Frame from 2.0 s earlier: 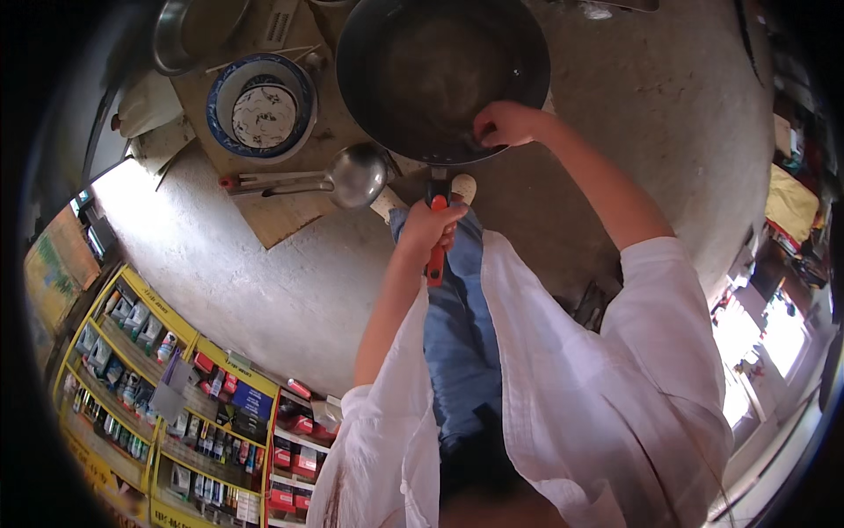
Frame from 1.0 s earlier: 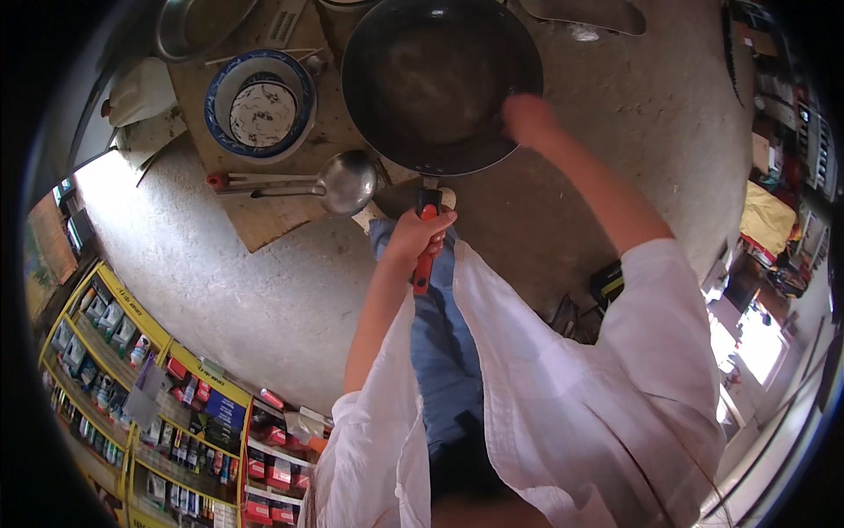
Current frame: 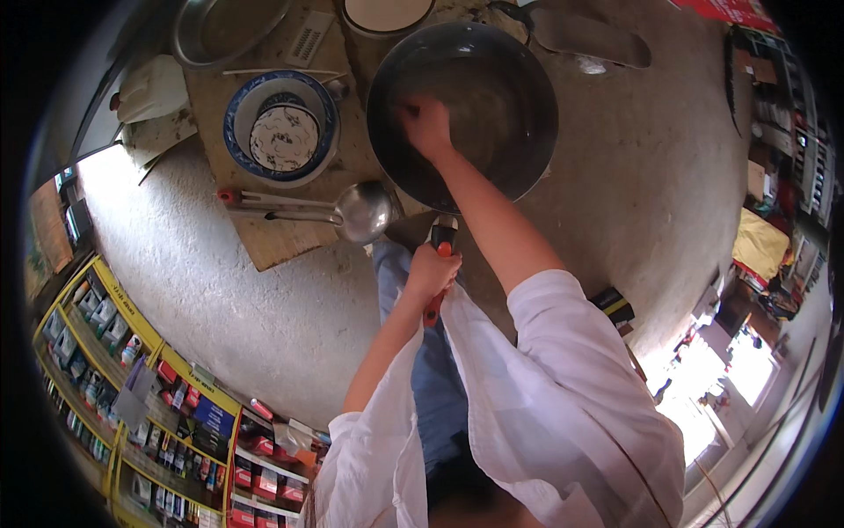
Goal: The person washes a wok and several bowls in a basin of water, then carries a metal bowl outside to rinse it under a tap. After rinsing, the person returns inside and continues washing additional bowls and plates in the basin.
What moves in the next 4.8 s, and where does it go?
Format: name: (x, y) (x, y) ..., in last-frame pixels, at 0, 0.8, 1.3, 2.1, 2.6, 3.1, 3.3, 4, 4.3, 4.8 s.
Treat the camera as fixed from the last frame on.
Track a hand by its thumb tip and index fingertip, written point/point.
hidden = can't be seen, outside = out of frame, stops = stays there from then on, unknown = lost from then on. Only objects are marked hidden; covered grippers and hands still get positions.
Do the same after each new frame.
dark steel wool scrubber: (410, 112) (398, 68) (480, 60) (504, 106) (481, 98) (458, 90) (446, 86) (456, 97) (477, 121) (472, 121)
left hand: (462, 254)/(451, 266) (461, 257)/(450, 269) (466, 253)/(455, 264) (468, 255)/(467, 251) (470, 253)/(460, 249) (471, 250)/(457, 258) (471, 249)/(458, 258) (470, 248)/(461, 254) stops
right hand: (398, 112)/(400, 105) (408, 86)/(396, 81) (473, 74)/(473, 71) (500, 112)/(505, 107) (526, 90)/(525, 85) (443, 152)/(442, 136) (441, 98)/(442, 85) (453, 110)/(455, 94) (469, 146)/(475, 129) (466, 139)/(468, 122)

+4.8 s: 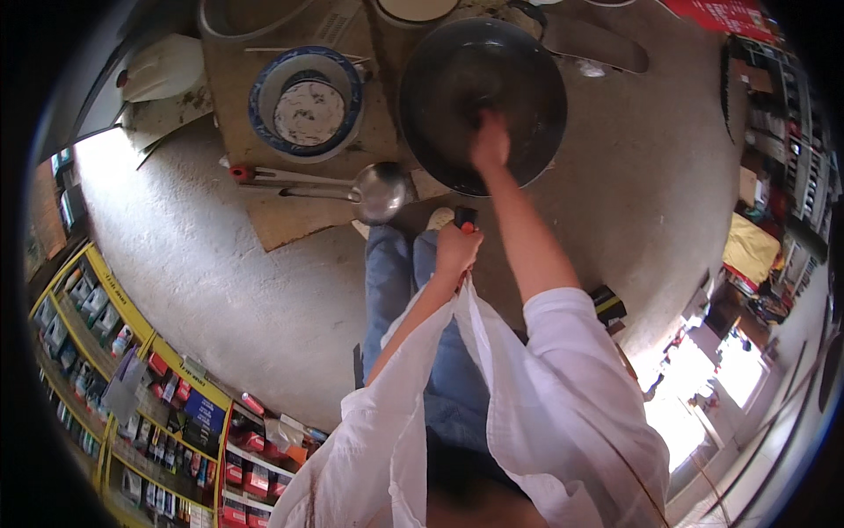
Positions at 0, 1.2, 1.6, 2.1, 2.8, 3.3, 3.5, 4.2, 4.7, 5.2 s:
black wok with red handle: (483, 106) (484, 102) (479, 111) (497, 105) (447, 0) outside outside outside outside (498, 102)
dark steel wool scrubber: (484, 112) (464, 79) (547, 77) (588, 64) outside hidden hidden hidden hidden (626, 87)
left hand: (480, 232)/(474, 241) (473, 230)/(460, 224) (438, 231)/(427, 213) (412, 224)/(400, 211) (299, 151)/(297, 141) (273, 119)/(265, 122) (280, 114)/(275, 115) (294, 120)/(294, 116) (322, 166)/(323, 148) (393, 228)/(389, 214)
right hand: (477, 129)/(480, 113) (460, 83)/(464, 75) (540, 74)/(548, 70) (585, 69)/(587, 66) outside outside outside unknown

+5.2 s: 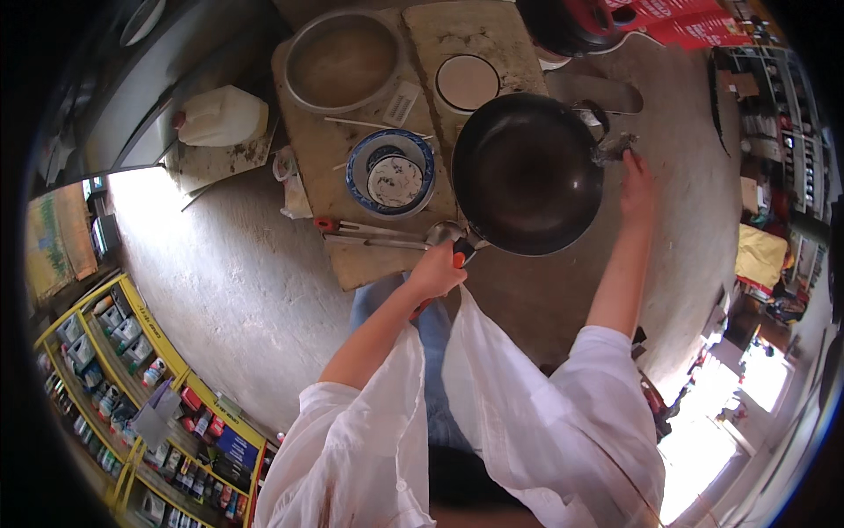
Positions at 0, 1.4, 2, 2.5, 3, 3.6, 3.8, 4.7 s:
black wok with red handle: (527, 173) (490, 187) (490, 187) (490, 187) (490, 187) (490, 187) (490, 187) hidden
large steel basin: (343, 62) (343, 62) (343, 62) (331, 73) (188, 161) (81, 279) (63, 286) hidden
dark steel wool scrubber: (616, 145) (377, 80) (351, 163) (335, 158) hidden hidden hidden hidden
left hand: (458, 271)/(452, 260) (210, 262)/(211, 258) (311, 108)/(317, 110) (310, 120)/(313, 122) (200, 215)/(205, 205) (97, 306)/(100, 298) (83, 309)/(87, 303) unknown
right hand: (627, 152)/(622, 151) (382, 68)/(395, 61) (351, 156)/(364, 150) (330, 153)/(345, 147) (226, 182)/(242, 170) (110, 276)/(111, 271) (82, 276)/(86, 276) unknown

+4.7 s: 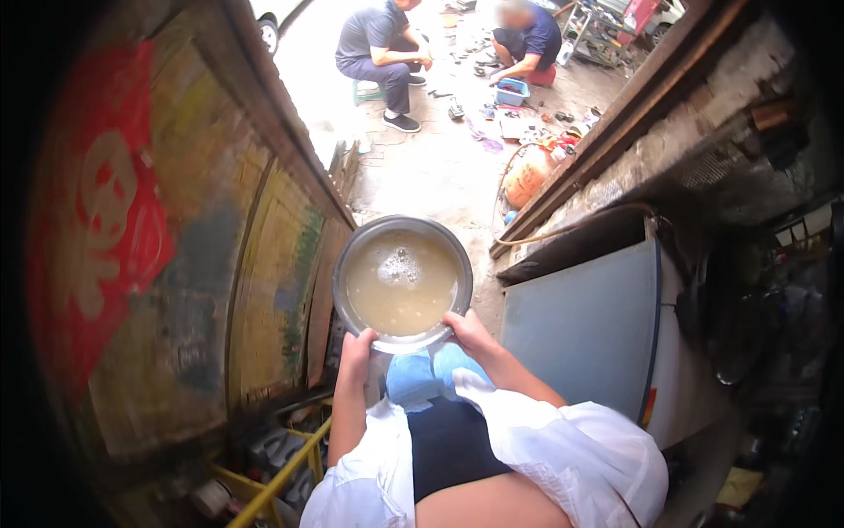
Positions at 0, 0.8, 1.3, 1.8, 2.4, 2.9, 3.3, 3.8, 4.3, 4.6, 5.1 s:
large steel basin: (402, 282) (386, 73) (379, 54) (412, 43) (459, 35) (465, 39) (460, 39) (455, 43) (460, 42) (471, 38) (503, 38)
left hand: (375, 334)/(379, 323) (358, 139)/(360, 140) (354, 109)/(353, 111) (382, 91)/(380, 95) (424, 73)/(424, 75) (431, 71)/(432, 74) (429, 70)/(429, 74) (425, 73)/(426, 76) (433, 67)/(435, 71) (445, 62)/(448, 66) (482, 56)/(482, 61)
right hand: (443, 315)/(436, 309) (415, 116)/(411, 119) (405, 94)/(403, 99) (429, 77)/(428, 81) (469, 73)/(466, 75) (474, 81)/(472, 82) (469, 82)/(467, 84) (468, 89)/(466, 91) (475, 86)/(475, 88) (485, 76)/(485, 79) (513, 74)/(513, 76)

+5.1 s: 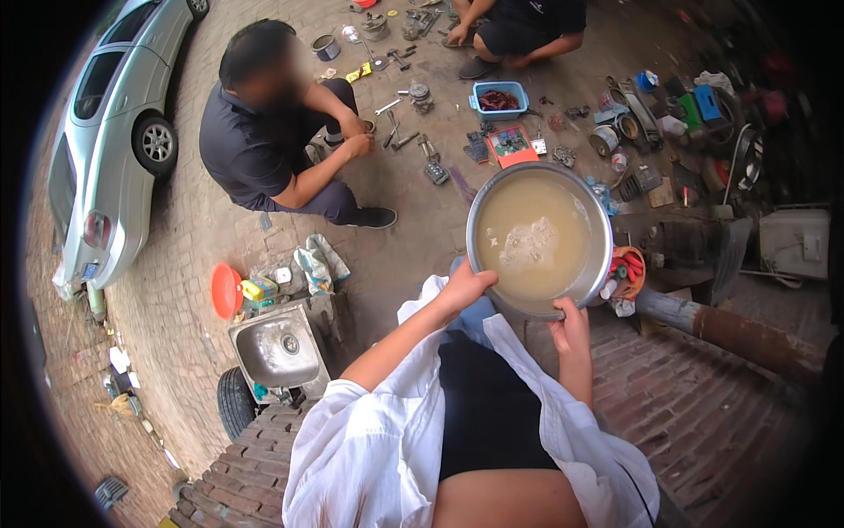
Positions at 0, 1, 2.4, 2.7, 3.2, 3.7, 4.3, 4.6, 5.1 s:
large steel basin: (539, 240) (583, 163) (586, 146) (592, 151) (600, 154) (605, 164) (610, 166) (605, 162) (587, 165)
left hand: (496, 277)/(492, 255) (538, 171)/(526, 142) (551, 147)/(535, 128) (554, 153)/(539, 132) (563, 155)/(547, 134) (568, 161)/(555, 141) (571, 165)/(557, 141) (570, 164)/(552, 143) (557, 184)/(547, 169)
right hand: (558, 300)/(557, 286) (585, 223)/(586, 216) (583, 199)/(582, 193) (587, 204)/(585, 198) (593, 208)/(591, 202) (598, 219)/(596, 212) (602, 223)/(601, 215) stops

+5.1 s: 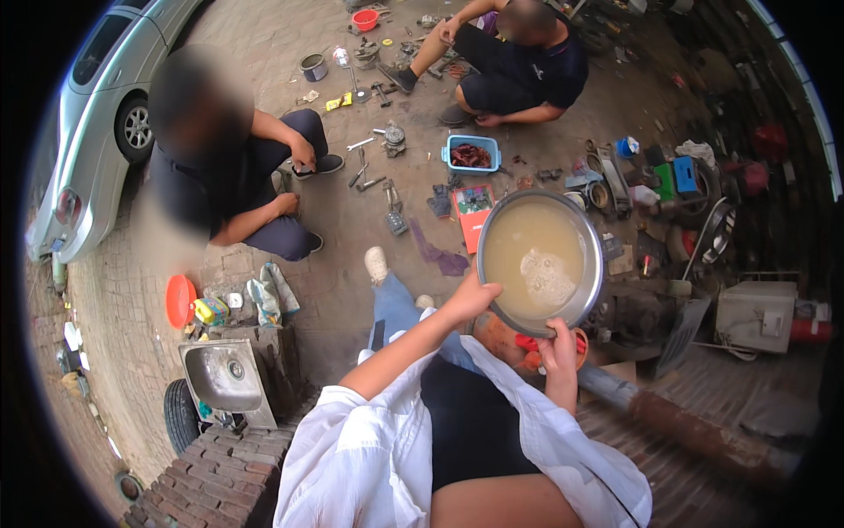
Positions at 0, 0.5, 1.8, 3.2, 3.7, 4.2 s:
large steel basin: (539, 263) (442, 290) (188, 401) (93, 277) (81, 268) (76, 273)
left hand: (502, 284)/(498, 262) (412, 346)/(412, 328) (215, 438)/(213, 431) (98, 289)/(103, 291) (85, 279)/(87, 280) (81, 284)/(83, 282)
right hand: (551, 320)/(548, 306) (485, 341)/(483, 319) (198, 391)/(196, 373) (93, 253)/(98, 255) (84, 248)/(88, 249) (77, 260)/(81, 261)

